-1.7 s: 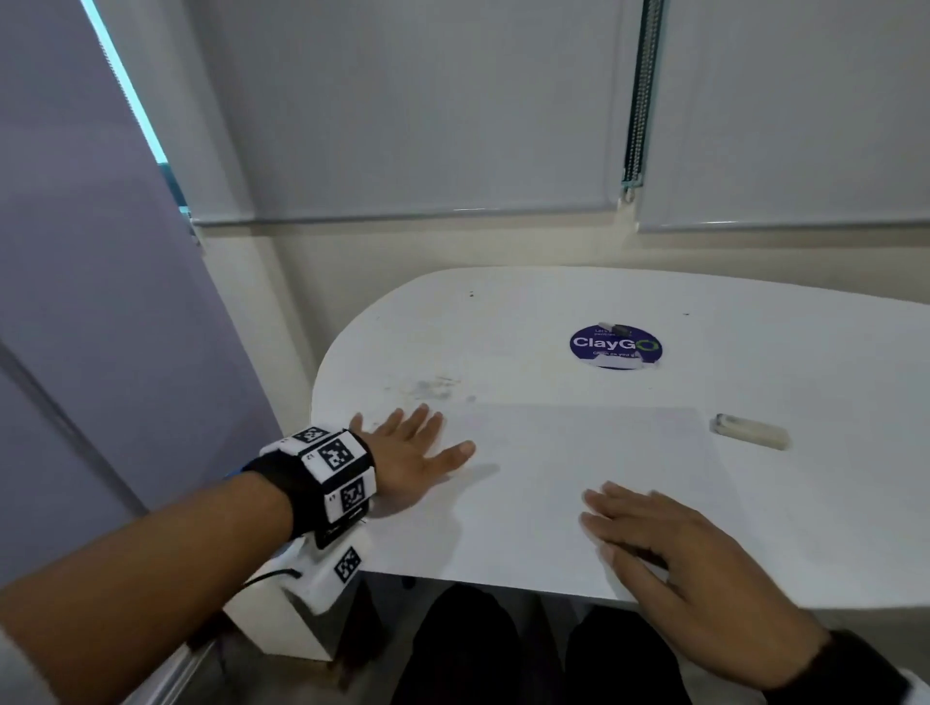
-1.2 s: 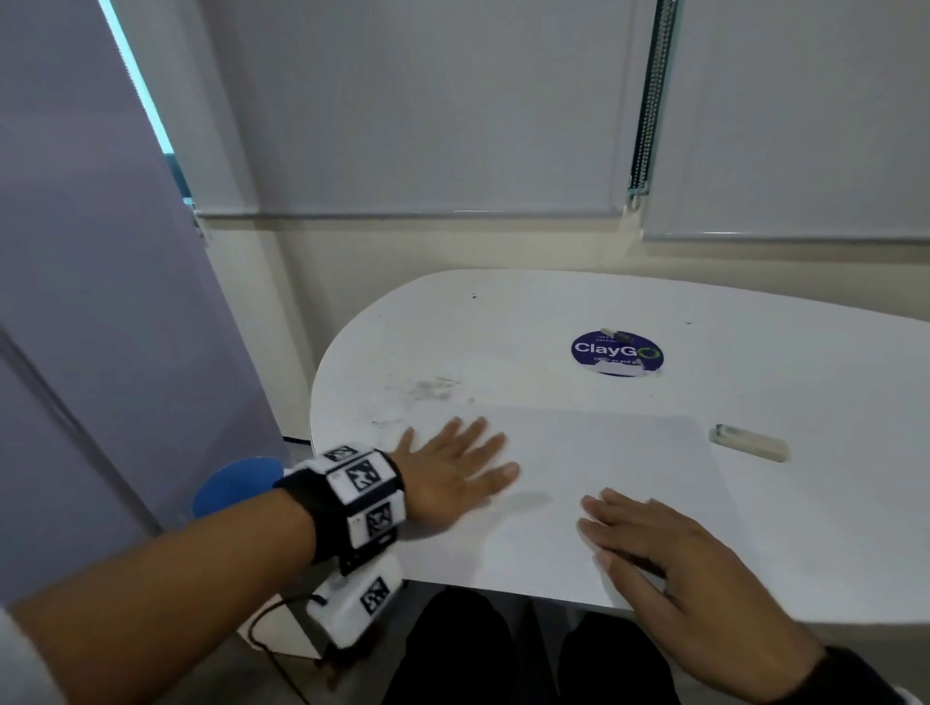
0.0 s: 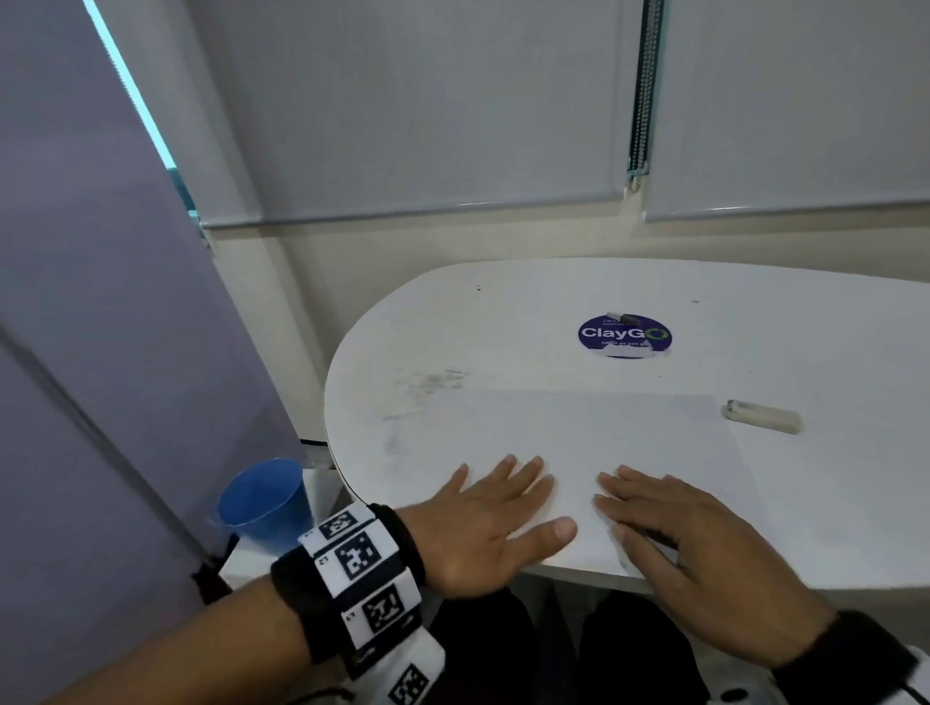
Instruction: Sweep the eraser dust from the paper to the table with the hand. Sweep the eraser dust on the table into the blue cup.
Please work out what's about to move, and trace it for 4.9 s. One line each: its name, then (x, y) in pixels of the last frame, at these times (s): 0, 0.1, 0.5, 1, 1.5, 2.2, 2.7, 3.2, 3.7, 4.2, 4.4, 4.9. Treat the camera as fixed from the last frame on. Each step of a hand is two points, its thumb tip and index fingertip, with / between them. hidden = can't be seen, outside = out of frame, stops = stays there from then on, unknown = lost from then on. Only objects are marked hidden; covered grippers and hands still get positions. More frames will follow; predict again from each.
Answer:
white sheet of paper: (574, 480) (576, 480) (575, 476) (571, 476) (575, 476) (554, 458) (554, 458) (554, 458) (554, 458) (607, 449) (625, 449) (593, 424)
blue plastic cup: (266, 504) (266, 504) (266, 504) (266, 504) (266, 504) (266, 504) (266, 504) (266, 504) (253, 506) (295, 519) (314, 546) (336, 542)
left hand: (566, 532)/(550, 476) (536, 510)/(522, 452) (514, 493)/(502, 449) (481, 539)/(475, 465) (542, 568)/(530, 475) (667, 622)/(631, 490) (423, 532)/(412, 451) (305, 474)/(273, 464) (279, 522)/(253, 538) (323, 508)/(271, 526) (345, 561)/(281, 556) (365, 582)/(350, 530)
right hand: (618, 535)/(583, 501) (619, 538)/(581, 502) (620, 537)/(582, 504) (624, 535)/(583, 503) (576, 533)/(552, 483) (668, 536)/(655, 477) (693, 548)/(661, 499) (456, 477)/(461, 447) (228, 505)/(246, 493) (509, 461)/(547, 483) (511, 451)/(555, 474) (344, 511)/(400, 445)

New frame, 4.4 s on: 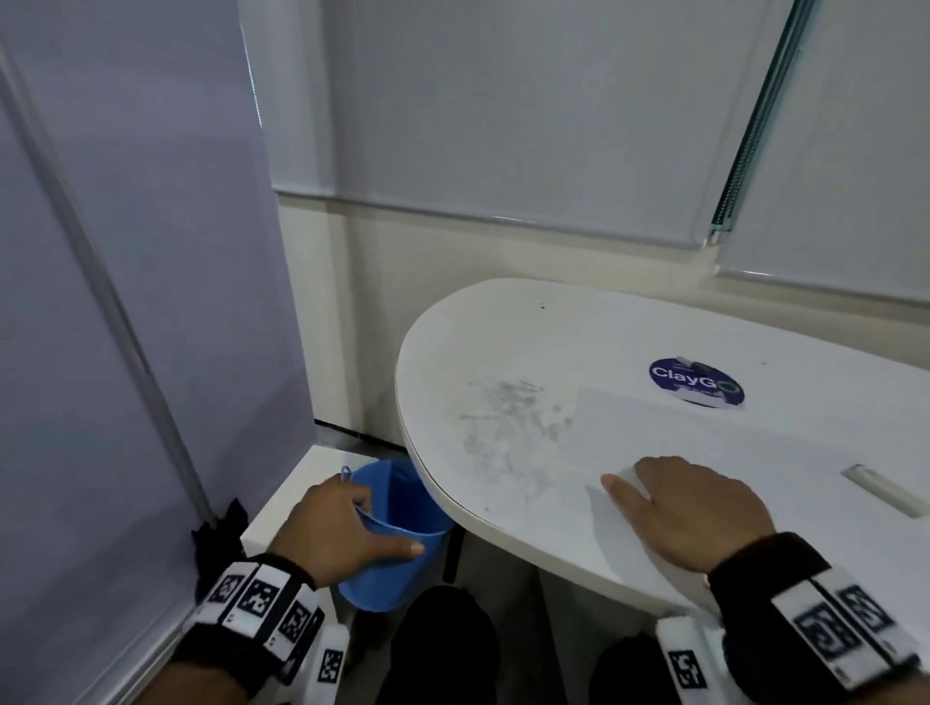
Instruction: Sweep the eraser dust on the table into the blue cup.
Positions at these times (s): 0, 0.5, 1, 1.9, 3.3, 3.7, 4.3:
white sheet of paper: (727, 497) (699, 466) stops
blue plastic cup: (392, 531) (423, 532) (408, 523) (396, 506) (380, 487) (386, 490) (400, 500)
left hand: (421, 552)/(354, 535) (454, 579)/(427, 522) (438, 557)/(379, 437) (428, 537)/(371, 422) (411, 500)/(362, 407) (417, 511)/(364, 413) (443, 538)/(396, 423)
right hand: (610, 476)/(642, 507) (439, 502)/(485, 447) (393, 517)/(437, 456) (412, 424)/(465, 405) (337, 496)/(380, 472) (337, 503)/(363, 498) (440, 414)/(479, 388)

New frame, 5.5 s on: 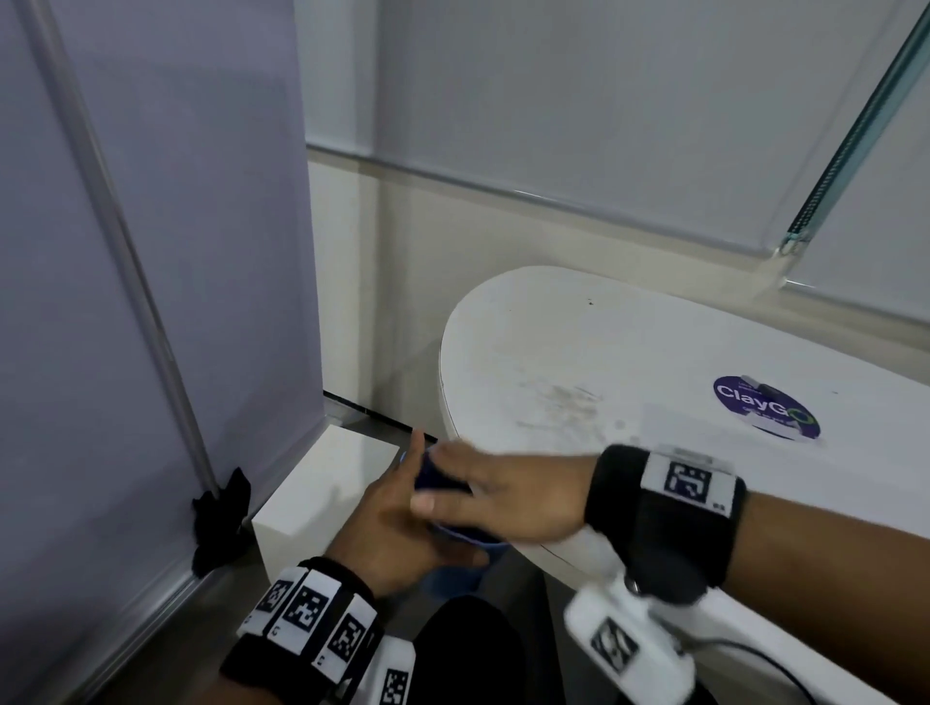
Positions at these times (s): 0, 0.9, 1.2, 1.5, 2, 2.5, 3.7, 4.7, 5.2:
blue plastic cup: (458, 523) (441, 498) (452, 507) (471, 529) (487, 557) (397, 536) (318, 455) (378, 488) (378, 488)
left hand: (477, 545)/(435, 419) (489, 515)/(420, 411) (483, 523)/(427, 416) (505, 576)/(438, 418) (521, 556)/(495, 434) (424, 587)/(388, 453) (348, 478)/(268, 423) (454, 370)/(421, 323) (769, 564)/(739, 501)
right hand: (414, 506)/(423, 469) (396, 496)/(402, 475) (439, 556)/(440, 496) (519, 407)/(552, 398) (462, 534)/(483, 463) (436, 555)/(407, 514) (323, 540)/(339, 483) (527, 415)/(506, 388) (811, 571)/(815, 540)

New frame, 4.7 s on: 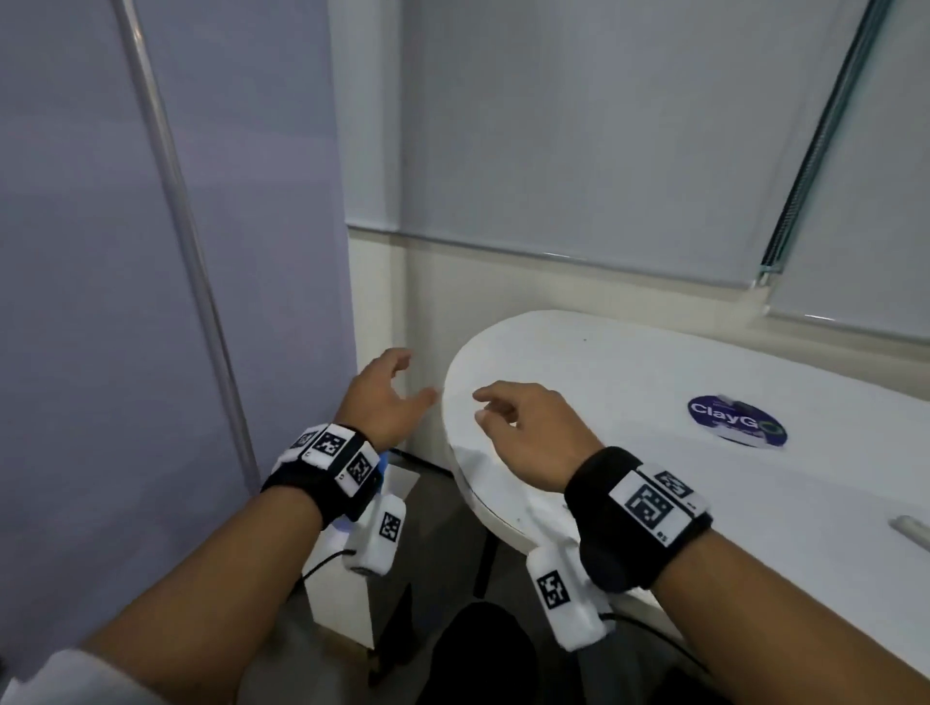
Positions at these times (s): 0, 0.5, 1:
white sheet of paper: (763, 516) (763, 516) (691, 518)
left hand: (439, 387)/(416, 354) (703, 540)/(688, 494) (693, 512)/(690, 476)
right hand: (479, 411)/(470, 396) (734, 543)/(755, 525) (742, 518)/(738, 485)

